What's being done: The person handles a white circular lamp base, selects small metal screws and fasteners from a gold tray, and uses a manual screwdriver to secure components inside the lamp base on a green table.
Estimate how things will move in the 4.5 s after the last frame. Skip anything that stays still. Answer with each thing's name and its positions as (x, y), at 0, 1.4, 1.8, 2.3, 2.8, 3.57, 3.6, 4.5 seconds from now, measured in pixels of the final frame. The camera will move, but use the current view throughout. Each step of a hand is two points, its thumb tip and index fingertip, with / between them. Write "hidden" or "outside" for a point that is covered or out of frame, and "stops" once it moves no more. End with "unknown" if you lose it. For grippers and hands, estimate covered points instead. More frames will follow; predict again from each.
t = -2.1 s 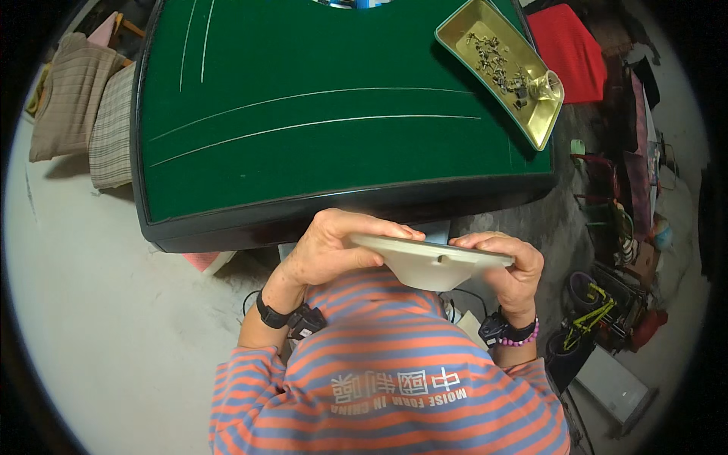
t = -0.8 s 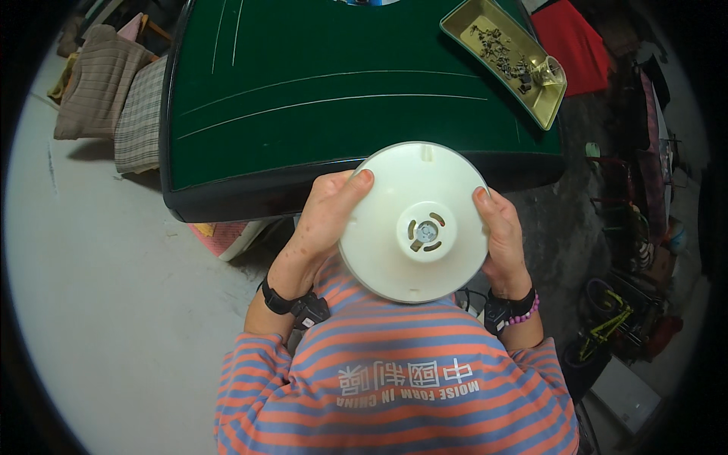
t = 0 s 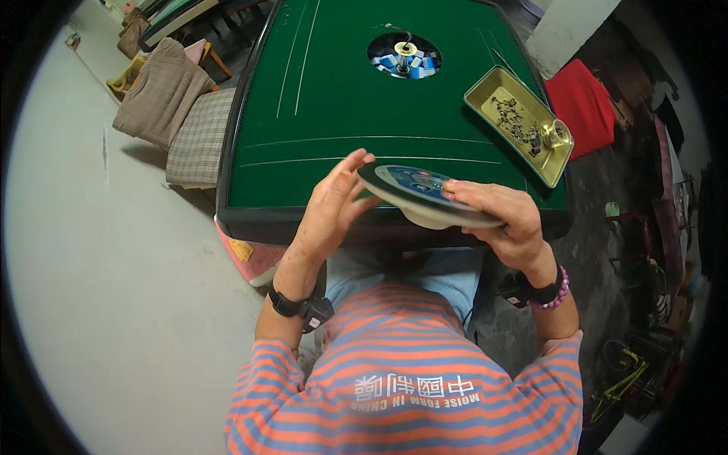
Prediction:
white circular lamp base: (427, 212) (418, 157) (410, 123) (407, 127) hidden hidden hidden hidden
round blue control panel with buttons: (425, 185) (420, 138) (417, 139) (413, 142) (410, 144) (409, 152) stops
left hand: (342, 164)/(367, 154) (378, 142)/(364, 107) (371, 119)/(373, 109) (365, 124)/(367, 111) (358, 157)/(362, 127) (366, 155)/(359, 149) stops
right hand: (465, 225)/(457, 194) (463, 133)/(471, 147) (484, 110)/(446, 154) (480, 114)/(453, 153) (446, 152)/(440, 153) (443, 160)/(451, 150) (443, 160)/(452, 148) (451, 155)/(451, 149)

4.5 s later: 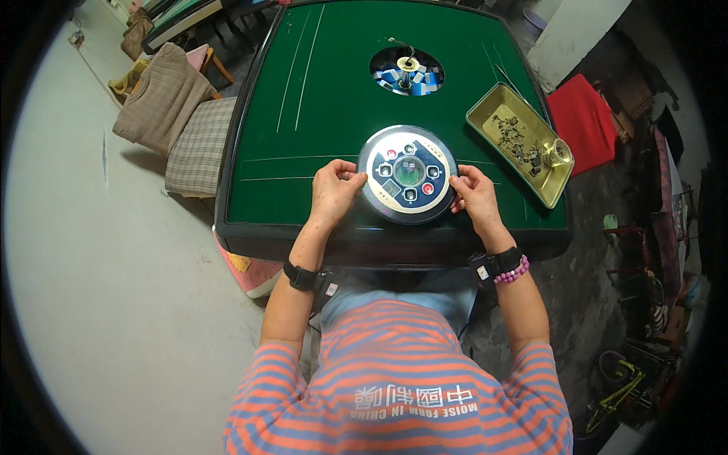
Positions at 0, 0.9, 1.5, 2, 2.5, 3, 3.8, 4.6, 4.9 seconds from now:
white circular lamp base: hidden hidden hidden (410, 172) (410, 172) (413, 164) (423, 105) (413, 62) (414, 64)
round blue control panel with buttons: (408, 173) (410, 168) (404, 162) (320, 144) (307, 149) (309, 150) (297, 138) stops
left hand: (364, 175)/(356, 171) (363, 170)/(354, 166) (353, 159)/(352, 157) (273, 155)/(276, 154) (264, 160)/(268, 163) (281, 148)/(265, 135) (367, 96)/(378, 107) (397, 66)/(406, 76) (404, 75)/(408, 80)
right hand: (451, 176)/(451, 169) (451, 176)/(455, 165) (452, 168)/(454, 158) (451, 165)/(451, 166) (448, 172)/(446, 172) (453, 164)/(449, 166) (464, 107)/(460, 111) (447, 54)/(447, 61) (450, 55)/(448, 61)

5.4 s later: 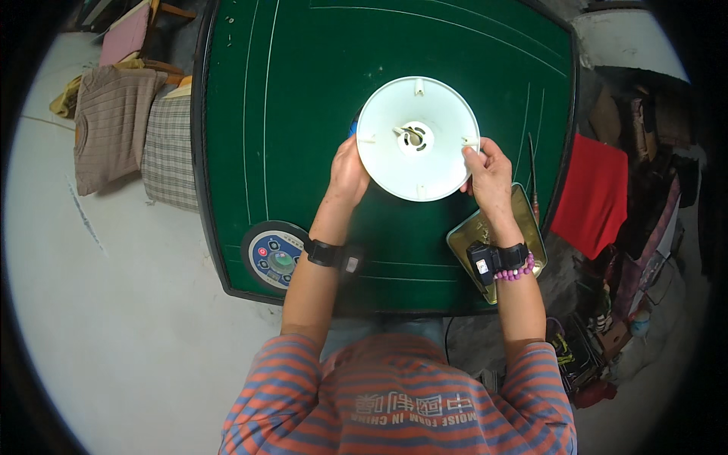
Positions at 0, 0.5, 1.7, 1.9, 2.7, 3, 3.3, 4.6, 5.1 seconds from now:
left hand: (361, 127)/(377, 121) (392, 139)/(394, 117) (375, 145)/(378, 136) (374, 144)/(378, 139) (372, 145)/(377, 140) (372, 146)/(375, 138) (371, 145)/(375, 139) (342, 155)/(324, 126) (434, 264)/(444, 257)
right hand: (465, 147)/(461, 144) (466, 153)/(462, 151) (450, 158)/(447, 152) (450, 159)/(448, 154) (448, 158)/(446, 156) (449, 158)/(446, 155) (449, 158)/(444, 155) (540, 203)/(537, 198) (486, 255)/(488, 252)

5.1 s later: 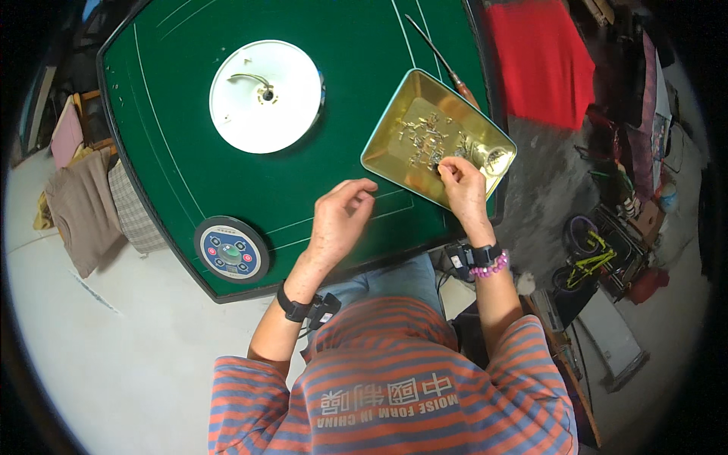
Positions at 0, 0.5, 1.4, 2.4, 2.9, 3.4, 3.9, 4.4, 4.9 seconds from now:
small metal screw: hidden hidden hidden (436, 158) (435, 177) (422, 200) (426, 194) (430, 188) hidden
left hand: (365, 198)/(373, 186) (393, 193)/(398, 182) (394, 188)/(396, 177) (394, 192)/(398, 182) (398, 193)/(402, 183) (418, 202)/(420, 201) (392, 196)/(390, 190) (417, 197)/(416, 198) (189, 183)/(189, 177)
right hand: (440, 168)/(442, 164) (438, 154)/(439, 149) (426, 159)/(431, 154) (435, 161)/(434, 154) (435, 184)/(432, 177) (427, 204)/(428, 199) (420, 192)/(418, 182) (444, 188)/(443, 183) (355, 77)/(348, 66)

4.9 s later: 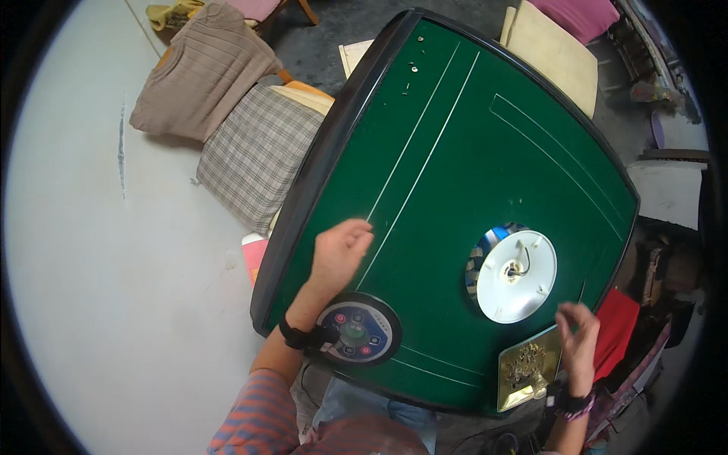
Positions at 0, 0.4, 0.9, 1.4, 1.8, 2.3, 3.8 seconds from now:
small brass fastener: (411, 64) (411, 64) hidden hidden hidden (425, 76) (421, 129)
left hand: (370, 237)/(372, 231) (367, 230)/(362, 236) (370, 233)/(363, 241) (369, 233)/(362, 240) (368, 232)/(361, 241) (368, 232)/(361, 241) (367, 223)/(366, 227)
right hand: (558, 317)/(561, 310) (455, 123)/(456, 113) (424, 72)/(424, 62) (434, 71)/(439, 70) (432, 80)/(436, 78) (430, 85)/(428, 75) (442, 130)/(428, 139)

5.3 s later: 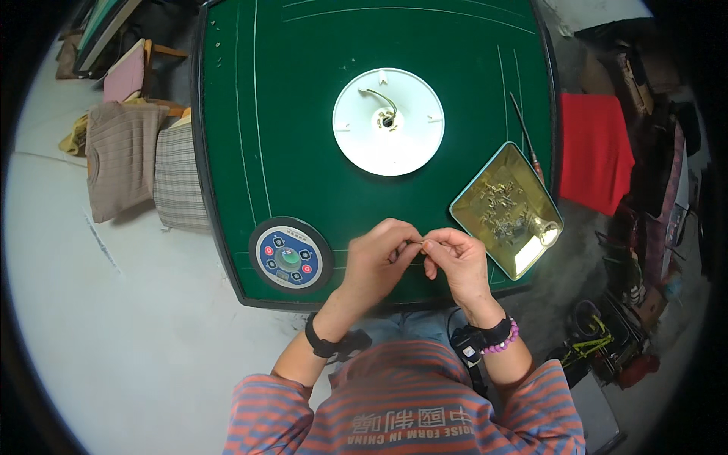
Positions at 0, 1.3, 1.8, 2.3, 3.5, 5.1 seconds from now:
small brass fastener: (217, 44) (217, 44) hidden hidden hidden (399, 253)
left hand: (415, 246)/(414, 239) (484, 251)/(483, 244) (493, 251)/(491, 246) (458, 246)/(462, 231) (259, 204)/(238, 181) (385, 260)/(388, 250)
right hand: (426, 241)/(422, 243) (492, 247)/(489, 247) (498, 252)/(496, 250) (508, 239)/(509, 229) (214, 18)/(216, 21) (411, 251)/(390, 254)

